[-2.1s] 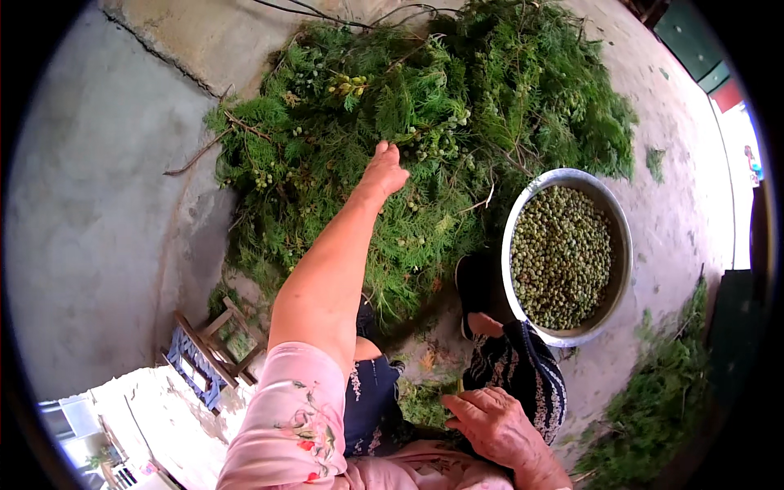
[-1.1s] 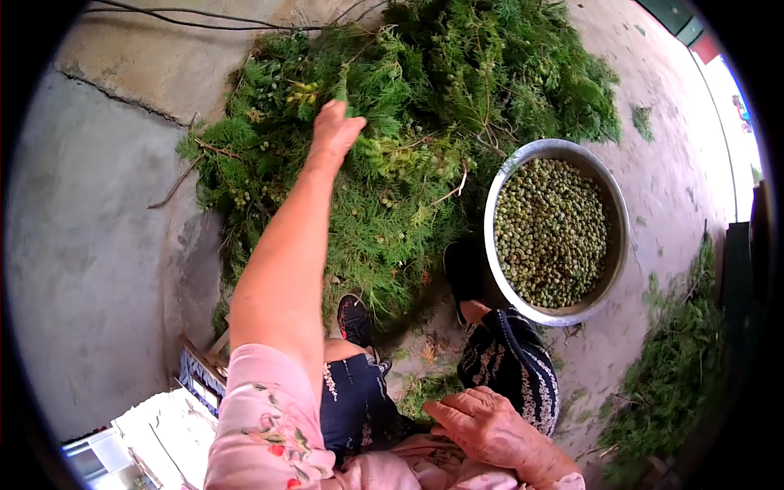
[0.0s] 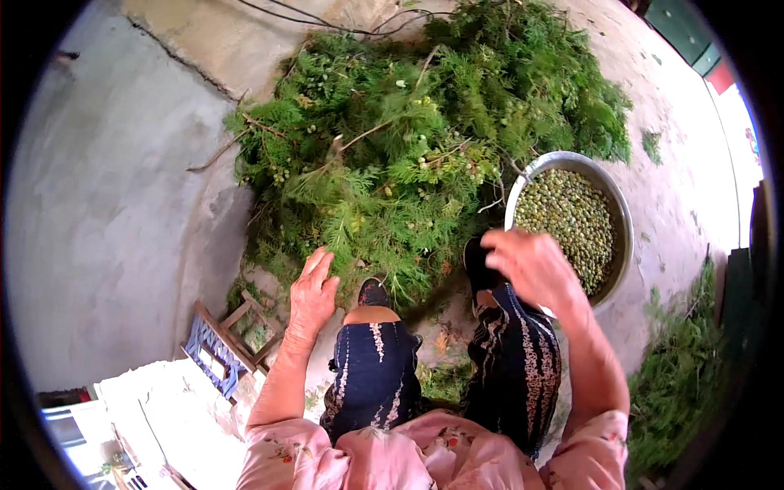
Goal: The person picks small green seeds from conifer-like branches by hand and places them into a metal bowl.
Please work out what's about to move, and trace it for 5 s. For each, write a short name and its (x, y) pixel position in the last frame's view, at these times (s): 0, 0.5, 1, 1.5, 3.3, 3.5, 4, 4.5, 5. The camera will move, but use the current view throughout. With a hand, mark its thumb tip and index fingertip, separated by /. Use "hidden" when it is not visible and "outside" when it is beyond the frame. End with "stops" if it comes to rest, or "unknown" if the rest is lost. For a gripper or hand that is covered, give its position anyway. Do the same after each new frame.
conifer branch with yellow-green seed cones: (345, 196) (366, 218) (371, 258) (410, 297) (421, 347) (423, 352) (390, 388) (436, 391) (432, 401)
left hand: (334, 279)/(330, 256) (337, 283)/(335, 257) (394, 365)/(379, 319) (374, 412)/(356, 382) (362, 365)/(379, 359) (361, 373)/(381, 371) (383, 395)/(396, 387) (425, 386)/(422, 380) (431, 395)/(432, 389)
right hand: (493, 259)/(490, 245) (396, 235)/(398, 236) (416, 270)/(401, 248) (432, 317)/(431, 280) (461, 346)/(460, 322) (458, 339)/(449, 327) (474, 340)/(470, 333) (435, 404)/(438, 392) (444, 396)/(446, 389)

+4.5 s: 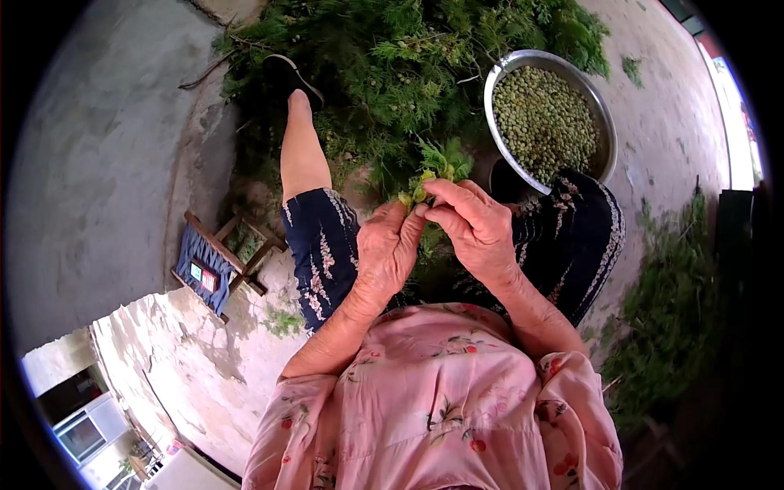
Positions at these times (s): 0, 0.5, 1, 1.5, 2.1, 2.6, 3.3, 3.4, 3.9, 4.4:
conifer branch with yellow-green seed cones: (429, 190) (426, 206) (434, 215) (429, 223) (430, 223) (424, 229) (407, 222) (401, 219) (417, 221) (423, 230)
left hand: (418, 210)/(415, 210) (426, 220)/(426, 216) (426, 225)/(426, 214) (429, 225)/(427, 215) (425, 217)/(420, 208) (420, 223)/(421, 216) (373, 198)/(379, 196) (378, 201)/(382, 202) (402, 213)/(393, 219) (412, 223)/(405, 229)
right hand: (430, 212)/(431, 183) (439, 207)/(440, 197) (444, 215)/(438, 197) (451, 201)/(450, 200) (437, 212)/(437, 187) (438, 210)/(434, 201) (471, 174)/(461, 181) (451, 178)/(440, 185) (441, 193)/(425, 200) (420, 210)/(424, 216)

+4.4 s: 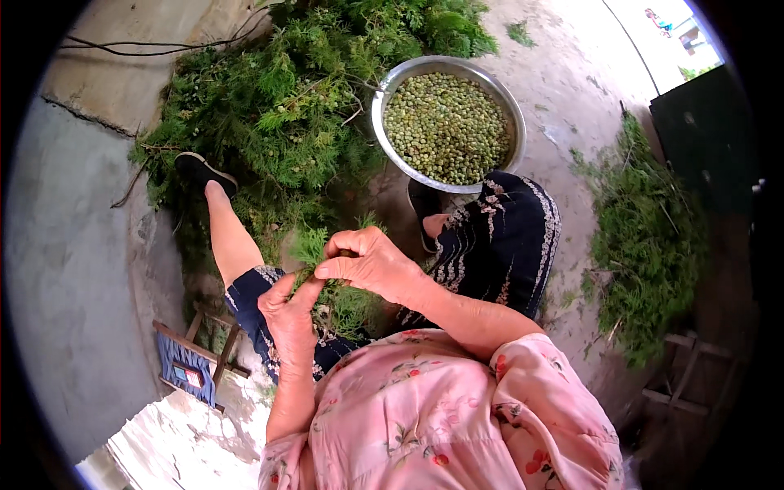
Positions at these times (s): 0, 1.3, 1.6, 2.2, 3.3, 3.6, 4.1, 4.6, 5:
conifer branch with yellow-green seed cones: (331, 284) (335, 275) (326, 278) (311, 264) (310, 211) (313, 220) (316, 238) (316, 252) (309, 260)
left hand: (320, 281)/(316, 288) (276, 278)/(280, 273) (250, 280)/(260, 270) (239, 319)/(251, 298) (309, 226)/(302, 211) (312, 226)/(307, 219) (314, 243)/(311, 237) (324, 254)/(321, 263) (327, 258)/(331, 259)
right hand: (318, 269)/(327, 271) (495, 113)/(467, 125) (422, 194)/(422, 198) (340, 263)/(340, 262) (352, 258)/(336, 239) (349, 269)/(331, 253) (351, 284)/(332, 269) (355, 247)/(350, 241) (340, 251)/(333, 251)

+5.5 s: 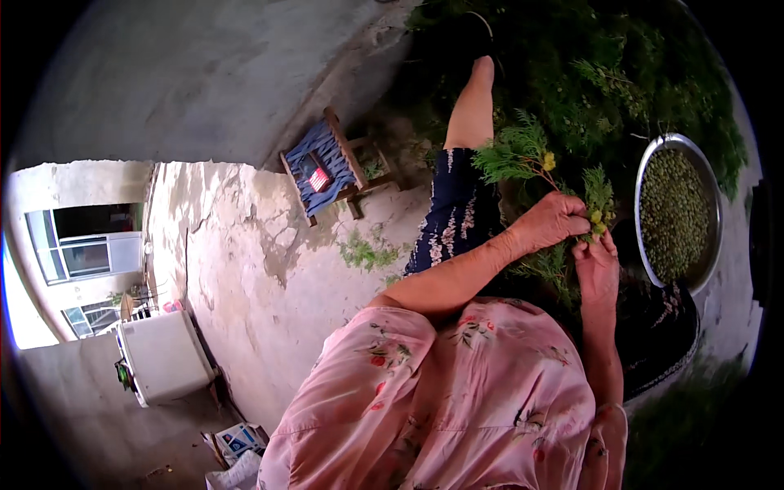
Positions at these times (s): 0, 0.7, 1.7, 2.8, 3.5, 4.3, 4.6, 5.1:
conifer branch with yellow-green seed cones: (564, 202) (561, 203) (574, 206) (578, 209) (577, 207) (597, 235) (596, 225) (602, 228)
left hand: (587, 227)/(581, 231) (573, 221)/(565, 230) (584, 234)/(568, 239) (583, 244)/(583, 242) (580, 243)/(581, 243) (587, 207)/(577, 230) (582, 215)/(570, 235) (592, 234)/(593, 229)
right hand: (594, 235)/(595, 218) (601, 232)/(598, 218) (614, 229)/(606, 223) (609, 229)/(596, 231) (596, 237)/(598, 228) (717, 261)/(709, 251) (603, 244)/(594, 251) (599, 246)/(598, 249)

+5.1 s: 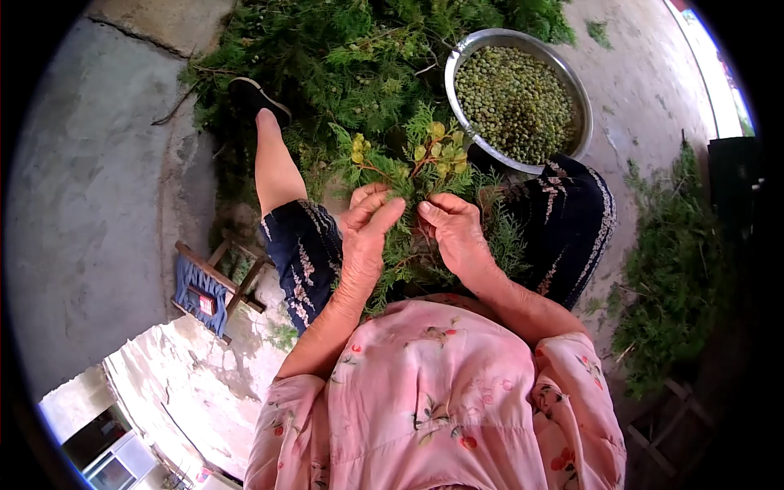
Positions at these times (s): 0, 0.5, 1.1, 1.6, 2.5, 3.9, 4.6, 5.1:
conifer branch with yellow-green seed cones: (410, 190) (406, 188) (401, 189) (408, 188) (410, 194) (395, 207) stops
handful of small green seeds: hidden hidden hidden hidden hidden (460, 168) (484, 163) (458, 167)
left hand: (395, 207)/(401, 198) (423, 210)/(420, 195) (419, 205)/(409, 204) (429, 209)/(421, 218) (422, 207)/(422, 207) (397, 211)/(395, 208) (408, 215)/(404, 214) (396, 216)/(395, 216)
right hand: (423, 205)/(425, 207) (425, 210)/(422, 214) (442, 199)/(448, 188) (438, 193)/(434, 198) (435, 182)/(441, 160) (468, 148)/(448, 149) (473, 139)/(468, 153) (460, 147)/(441, 153)

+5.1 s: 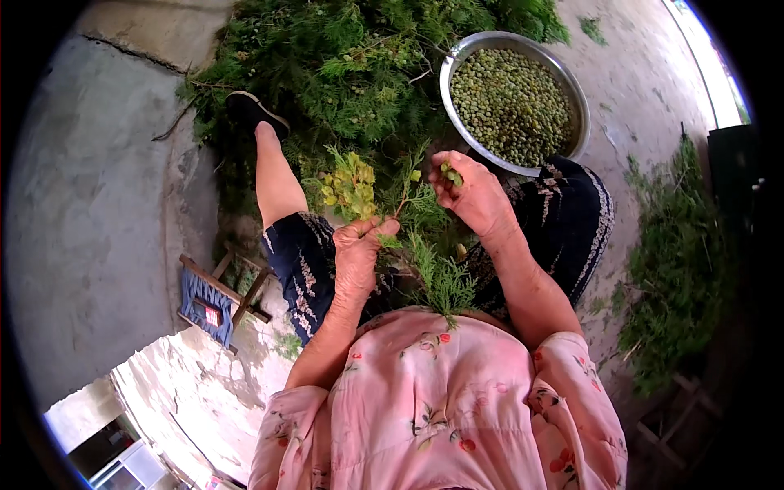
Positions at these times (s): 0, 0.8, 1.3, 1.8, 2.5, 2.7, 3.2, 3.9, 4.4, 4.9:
conifer branch with yellow-green seed cones: (390, 220) (384, 213) (391, 195) (400, 187) (387, 189) (384, 189) (380, 195) (380, 202) (377, 202) (384, 201)
handful of small green seeds: (452, 175) (465, 154) (421, 176) (495, 158) hidden hidden hidden hidden hidden hidden
left hand: (393, 226)/(392, 226) (383, 215)/(382, 212) (410, 198)/(412, 190) (390, 204)/(387, 190) (378, 185)/(365, 180) (380, 189)/(367, 188) (394, 199)/(383, 198) (400, 204)/(385, 196) (405, 205)/(384, 181) (411, 207)/(390, 176)
right hand: (454, 154)/(436, 162) (480, 130)/(453, 139) (426, 168)/(415, 172) (501, 139)/(494, 136) (488, 135)/(478, 127) (446, 161)/(446, 148) (420, 178)/(423, 159) (408, 193)/(406, 174) (417, 189)/(415, 196) (431, 187)/(427, 196)

